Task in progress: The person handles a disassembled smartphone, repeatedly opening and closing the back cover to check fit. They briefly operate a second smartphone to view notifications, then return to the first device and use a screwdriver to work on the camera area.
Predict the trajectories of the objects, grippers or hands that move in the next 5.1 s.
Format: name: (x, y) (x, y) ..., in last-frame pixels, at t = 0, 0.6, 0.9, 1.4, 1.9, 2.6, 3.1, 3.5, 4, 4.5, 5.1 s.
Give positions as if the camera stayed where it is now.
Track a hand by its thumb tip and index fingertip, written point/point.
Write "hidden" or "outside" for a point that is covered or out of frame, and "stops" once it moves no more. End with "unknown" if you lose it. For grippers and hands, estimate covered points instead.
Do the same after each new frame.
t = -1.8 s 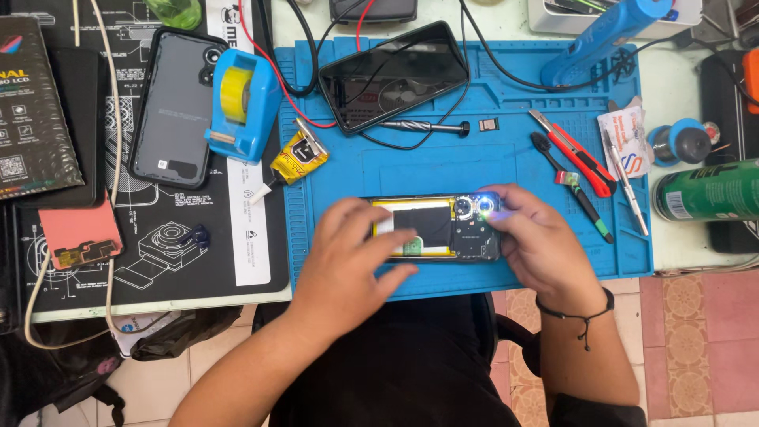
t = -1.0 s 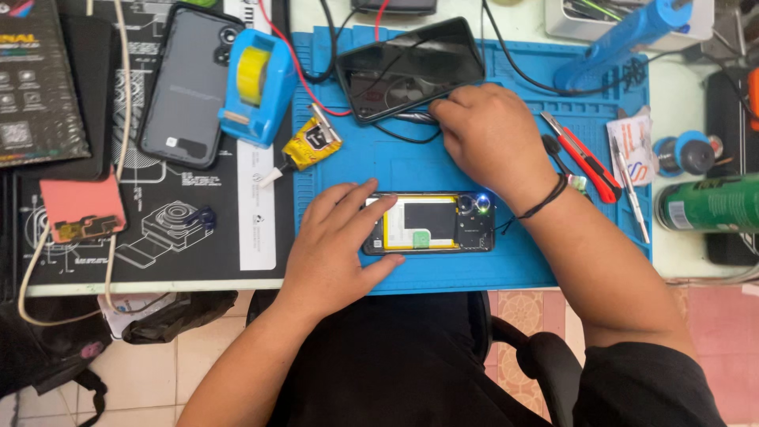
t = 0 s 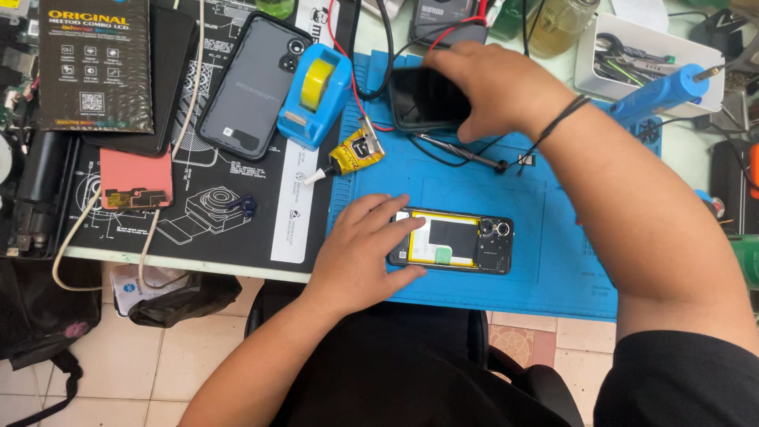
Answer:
precision screwdriver: (464, 154) (464, 154) (459, 150) (512, 163) (494, 195) (486, 202) (497, 197) (500, 200) (496, 215) (559, 212) (529, 236)
left hand: (419, 275)/(418, 223) (423, 276)/(421, 225) (423, 276)/(421, 223) (423, 261)/(416, 215) (444, 199)/(451, 172) (438, 201)/(439, 180) (439, 194)/(436, 182) (435, 201)/(431, 199) (438, 223)/(429, 223) (436, 218)/(446, 179) (430, 224)/(449, 189)
right hand: (469, 132)/(427, 60) (472, 132)/(477, 124) (482, 163)/(471, 148) (533, 176)/(524, 159) (508, 198)/(499, 195) (500, 208)/(493, 204) (506, 206)/(499, 201) (504, 210)/(500, 199) (503, 219)/(500, 209) (573, 224)/(580, 209) (542, 247)/(547, 236)

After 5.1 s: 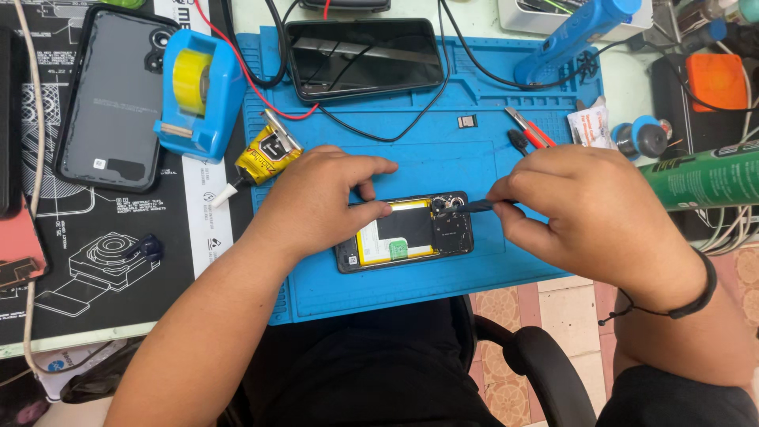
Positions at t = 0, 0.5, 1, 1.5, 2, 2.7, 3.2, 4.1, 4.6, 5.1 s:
precision screwdriver: (484, 205) (499, 191) (490, 184) (476, 200) (490, 208) (482, 205) (465, 203) (463, 203) (455, 203) (462, 203)
left hand: (382, 213)/(393, 170) (397, 209)/(394, 189) (409, 211)/(403, 200) (410, 217)/(398, 212) (383, 215)/(401, 160) (384, 216)/(401, 166) (383, 218)/(398, 170) (381, 219)/(393, 173) (381, 226)/(392, 174) (381, 226)/(391, 173)
right hand: (501, 213)/(504, 200) (521, 189)/(528, 177) (518, 174)/(520, 175) (494, 193)/(516, 189) (508, 209)/(540, 204) (491, 202)/(529, 198) (475, 213)/(504, 195) (470, 214)/(501, 192) (469, 213)/(502, 198) (473, 213)/(497, 198)

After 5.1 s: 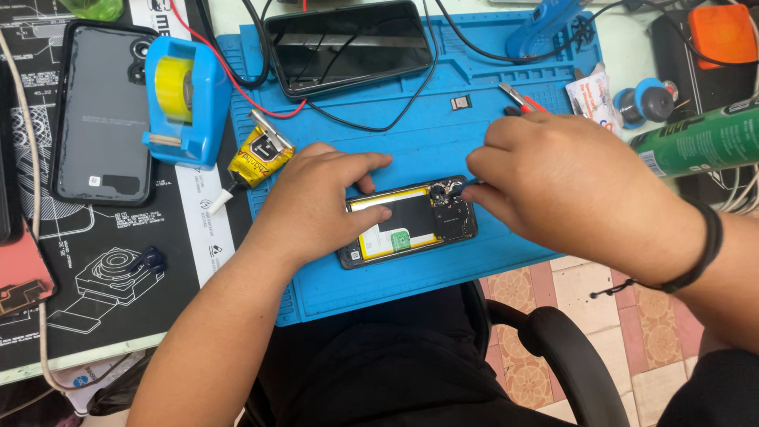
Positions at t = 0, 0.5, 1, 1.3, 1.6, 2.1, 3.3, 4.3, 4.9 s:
precision screwdriver: (463, 187) (499, 176) (501, 174) (501, 175) (501, 172) (501, 175) (491, 181) (473, 191) (490, 164)
right hand: (474, 197)/(498, 179) (500, 186)/(520, 167) (503, 185)/(523, 163) (500, 186)/(520, 165) (500, 182)/(524, 162) (499, 187)/(522, 165) (487, 195)/(518, 172) (484, 204)/(511, 185) (494, 174)/(510, 156)

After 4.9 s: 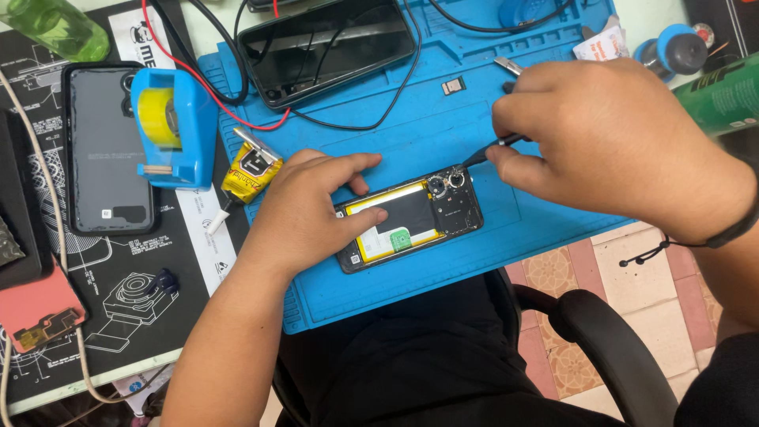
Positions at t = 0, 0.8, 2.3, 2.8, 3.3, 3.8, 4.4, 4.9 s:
precision screwdriver: (492, 148) (492, 148) (474, 150) (463, 158) (460, 163) (455, 167) (435, 160) (429, 152)
left hand: (378, 219)/(377, 163) (379, 218)/(378, 162) (380, 217)/(380, 161) (379, 218)/(378, 162) (401, 202)/(392, 169) (394, 192)/(388, 185) (358, 164)/(359, 156) (351, 157)/(352, 149)
right hand: (498, 158)/(514, 137) (501, 159)/(516, 140) (473, 151)/(464, 120) (472, 156)/(501, 131) (466, 152)/(501, 139) (463, 151)/(489, 151) (460, 136)/(464, 171) (449, 140)/(457, 155)

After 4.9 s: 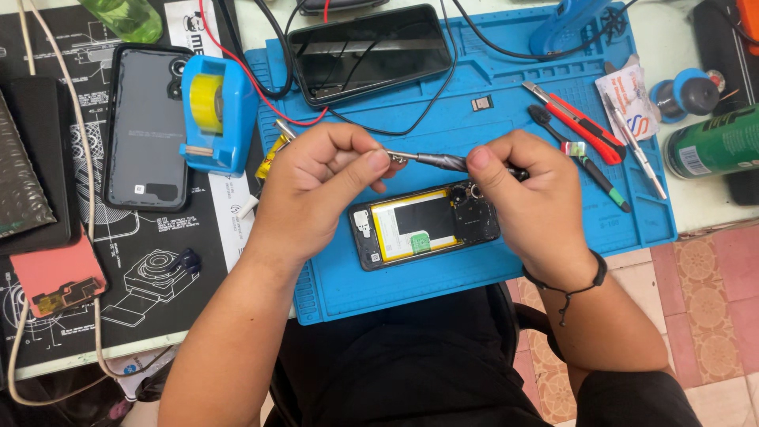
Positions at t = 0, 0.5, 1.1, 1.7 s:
precision screwdriver: (453, 163) (451, 153) (469, 160) (414, 219)
left hand: (380, 159)/(381, 152) (368, 143)/(372, 140) (393, 177)/(392, 141) (335, 93)/(392, 98)
right hand: (473, 153)/(477, 168) (469, 148)/(477, 155) (493, 144)/(497, 158) (431, 224)/(441, 208)

